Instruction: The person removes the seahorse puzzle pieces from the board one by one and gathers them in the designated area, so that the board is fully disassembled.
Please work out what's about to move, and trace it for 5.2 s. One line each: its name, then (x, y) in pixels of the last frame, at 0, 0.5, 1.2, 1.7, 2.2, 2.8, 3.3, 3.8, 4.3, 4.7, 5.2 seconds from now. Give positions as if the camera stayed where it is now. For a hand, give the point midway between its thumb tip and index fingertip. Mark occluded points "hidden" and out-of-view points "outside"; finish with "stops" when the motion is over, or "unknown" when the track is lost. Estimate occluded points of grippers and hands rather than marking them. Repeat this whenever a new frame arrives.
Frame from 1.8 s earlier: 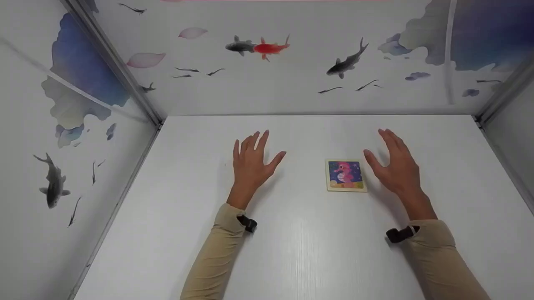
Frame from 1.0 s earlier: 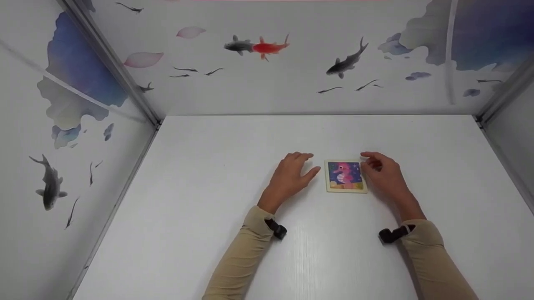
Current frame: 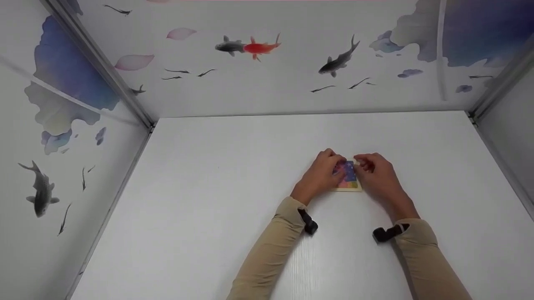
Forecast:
blue corner puzzle piece with bubbles: (350, 165) (350, 166) (349, 166) (349, 166) (349, 166) (349, 166) (349, 166) (350, 165) (349, 165) (349, 165) (337, 163)
left hand: (347, 167) (350, 166) (351, 166) (352, 165) (353, 164) (353, 163) (355, 159) (355, 158) (350, 164) (350, 164) (339, 163)

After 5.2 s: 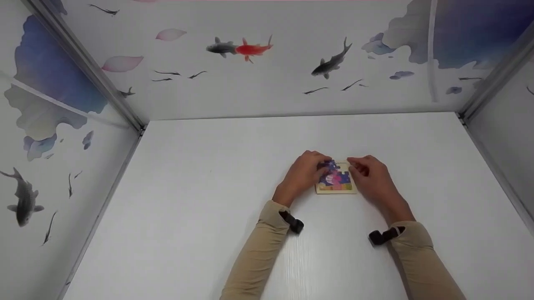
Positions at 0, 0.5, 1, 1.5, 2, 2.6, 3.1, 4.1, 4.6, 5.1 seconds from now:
blue corner puzzle piece with bubbles: (331, 165) (305, 166) (307, 169) (304, 168) stops
left hand: (333, 165) (308, 166) (309, 168) (306, 168) (307, 167) (333, 169) (341, 171) (340, 170) (340, 167) (336, 167)

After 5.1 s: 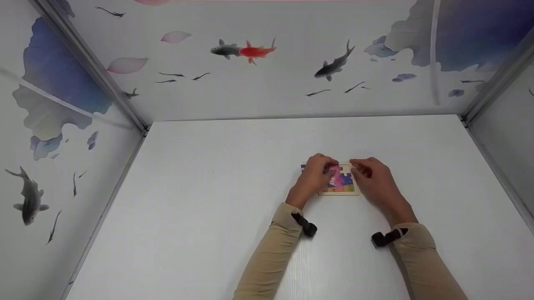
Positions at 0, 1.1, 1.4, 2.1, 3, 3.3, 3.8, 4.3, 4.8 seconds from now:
pink seahorse head puzzle piece: (335, 170) (336, 172) (336, 171) (337, 171) (313, 168) (301, 169) (294, 169) stops
left hand: (339, 169) (342, 172) (340, 172) (340, 171) (316, 168) (302, 168) (296, 169) stops

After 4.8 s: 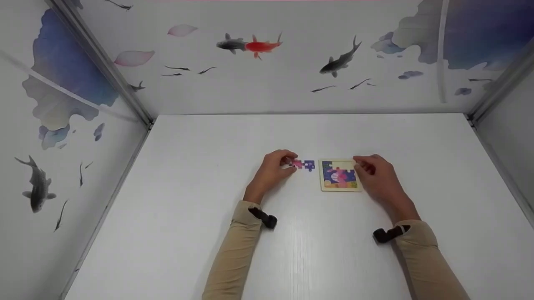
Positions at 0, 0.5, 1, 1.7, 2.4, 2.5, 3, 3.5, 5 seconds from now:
teal and blue corner puzzle piece: (326, 165) (326, 165) (327, 167) (329, 167) (331, 167) (331, 167) (330, 168) (327, 167) (300, 156)
left hand: (300, 164) (314, 165) (337, 169) (338, 172) (338, 168) (338, 168) (338, 169) (337, 169) (310, 158)

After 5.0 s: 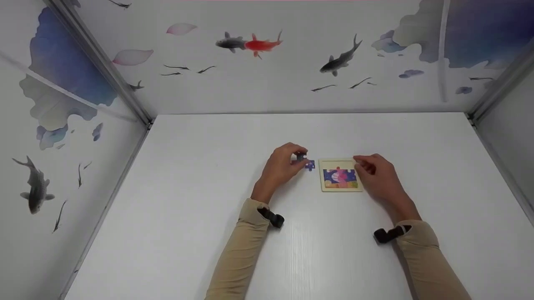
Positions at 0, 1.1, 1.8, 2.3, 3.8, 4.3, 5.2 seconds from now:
teal and blue corner puzzle piece: (300, 156) (283, 163) stops
left hand: (311, 157) (292, 164) (293, 164) (293, 164) (342, 172) (348, 175) (348, 174)

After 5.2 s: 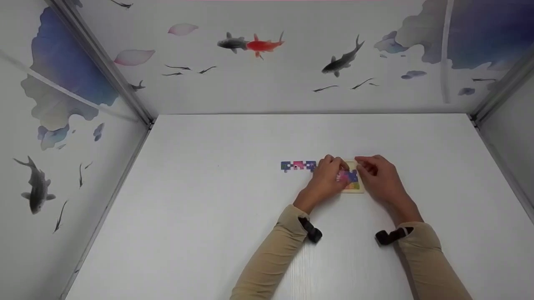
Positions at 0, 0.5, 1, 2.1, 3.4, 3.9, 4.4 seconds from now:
blue edge puzzle piece: (353, 177) (352, 176) (352, 176) (344, 164) (312, 174) stops
left hand: (349, 175) (351, 174) (352, 175) (344, 165) (312, 175) stops

